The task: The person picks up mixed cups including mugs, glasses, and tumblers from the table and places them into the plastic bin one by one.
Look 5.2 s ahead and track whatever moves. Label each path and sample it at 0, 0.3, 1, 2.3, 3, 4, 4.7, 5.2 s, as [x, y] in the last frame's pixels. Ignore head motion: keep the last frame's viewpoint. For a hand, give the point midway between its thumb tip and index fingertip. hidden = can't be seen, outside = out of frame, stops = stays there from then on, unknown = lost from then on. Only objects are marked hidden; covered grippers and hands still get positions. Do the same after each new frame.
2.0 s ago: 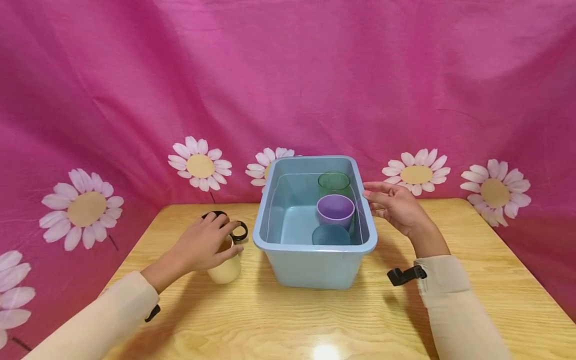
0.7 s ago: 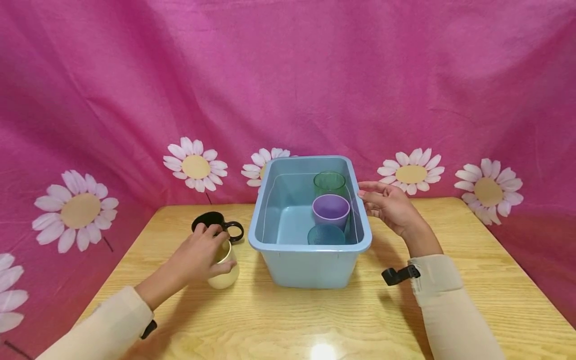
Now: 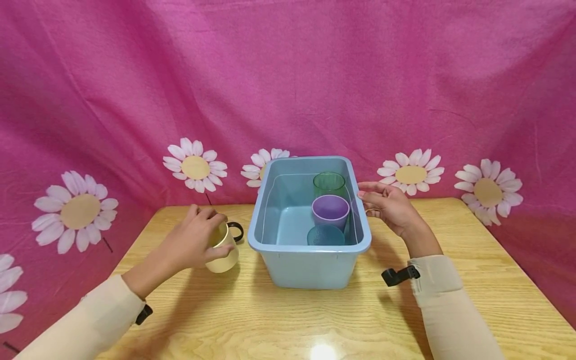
pale yellow mug: [221, 251] [215, 237] [217, 196] [278, 186] [293, 212] [296, 227] [296, 231] [295, 235]
left hand: [235, 231] [231, 219] [232, 182] [293, 175] [309, 201] [309, 225] [307, 230] [302, 230]

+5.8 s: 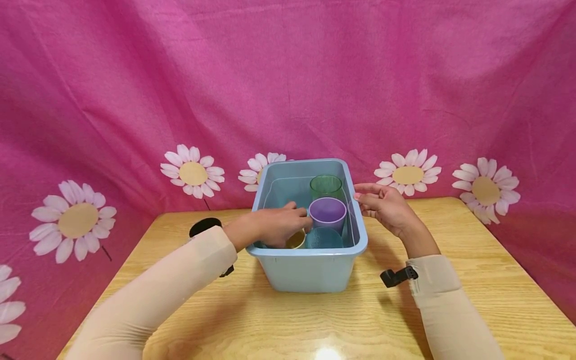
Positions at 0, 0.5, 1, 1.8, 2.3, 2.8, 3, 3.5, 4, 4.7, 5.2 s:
black mug: [206, 226] [206, 226] [206, 226] [206, 226] [206, 226] [206, 226] [206, 226] [206, 226] [206, 226] [211, 240] [210, 239]
left hand: [302, 238] [302, 239] [302, 239] [305, 230] [297, 214] [268, 197] [254, 197] [229, 208] [221, 221] [223, 231] [223, 231]

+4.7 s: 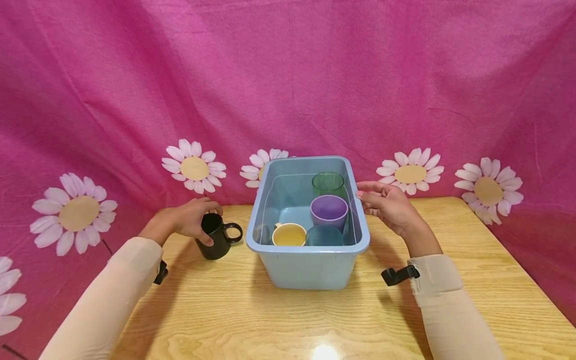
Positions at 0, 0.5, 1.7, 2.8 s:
black mug: [212, 236] [211, 236] [209, 199] [225, 166]
left hand: [224, 227] [224, 227] [222, 189] [243, 159]

